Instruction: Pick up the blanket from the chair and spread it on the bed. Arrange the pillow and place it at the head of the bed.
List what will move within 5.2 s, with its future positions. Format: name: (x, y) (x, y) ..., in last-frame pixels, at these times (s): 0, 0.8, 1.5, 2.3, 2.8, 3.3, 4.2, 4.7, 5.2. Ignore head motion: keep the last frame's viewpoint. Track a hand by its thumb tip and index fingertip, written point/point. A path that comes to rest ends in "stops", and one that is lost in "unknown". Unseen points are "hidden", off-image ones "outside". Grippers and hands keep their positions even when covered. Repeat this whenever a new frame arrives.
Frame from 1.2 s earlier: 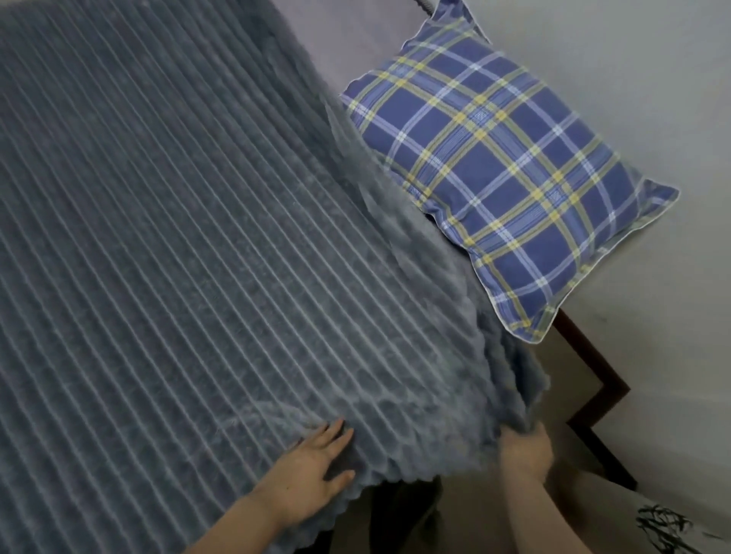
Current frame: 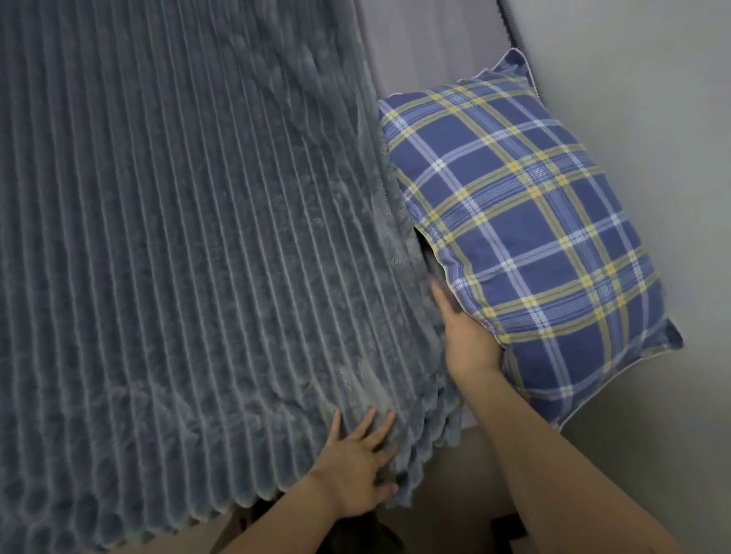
gray ribbed blanket: (206, 246) (204, 225) (187, 166) (238, 172) (215, 243) (202, 241) (184, 129) (184, 129) (208, 81)
blue plaid pillow: (531, 234) (531, 234) (531, 234) (546, 227) (517, 232) (517, 230) (510, 47) (466, 93) (474, 68)
left hand: (397, 483)/(401, 438) (341, 417)/(351, 367) (335, 296)/(338, 254) (463, 254)/(459, 232) (449, 453)/(443, 427) (490, 424)/(487, 412) (532, 6)/(465, 22) (378, 136)/(346, 120) (318, 180)/(307, 113)
right hand: (462, 327)/(451, 269) (489, 352)/(497, 353) (398, 189)/(389, 136) (511, 98)/(507, 82) (473, 142)/(475, 113) (562, 187)/(560, 151) outside (424, 47)/(417, 15) (323, 47)/(317, 25)

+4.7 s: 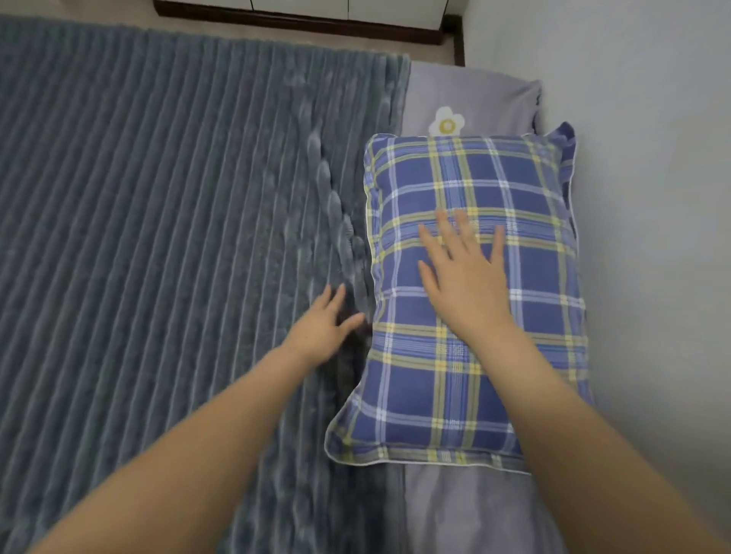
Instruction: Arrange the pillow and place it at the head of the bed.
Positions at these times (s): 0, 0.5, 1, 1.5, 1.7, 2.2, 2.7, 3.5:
gray ribbed blanket: (183, 263) (206, 230) (225, 205) (217, 240) (207, 258) (210, 294) stops
blue plaid pillow: (471, 297) (484, 274) (484, 274) (484, 274) (484, 274) (465, 303) (486, 272) (493, 291)
left hand: (363, 316)/(342, 281) (300, 326)/(312, 254) (299, 325)/(309, 249) (298, 326)/(312, 254) (298, 322)/(315, 257) (444, 358)/(401, 325) (465, 321)/(420, 275) (292, 485)/(289, 459)
right hand: (422, 260)/(425, 224) (344, 200)/(348, 176) (410, 173)/(397, 165) (342, 252)/(359, 221) (354, 347)/(364, 313) (553, 300)/(570, 297) (561, 272)/(588, 247) (453, 451)/(476, 401)

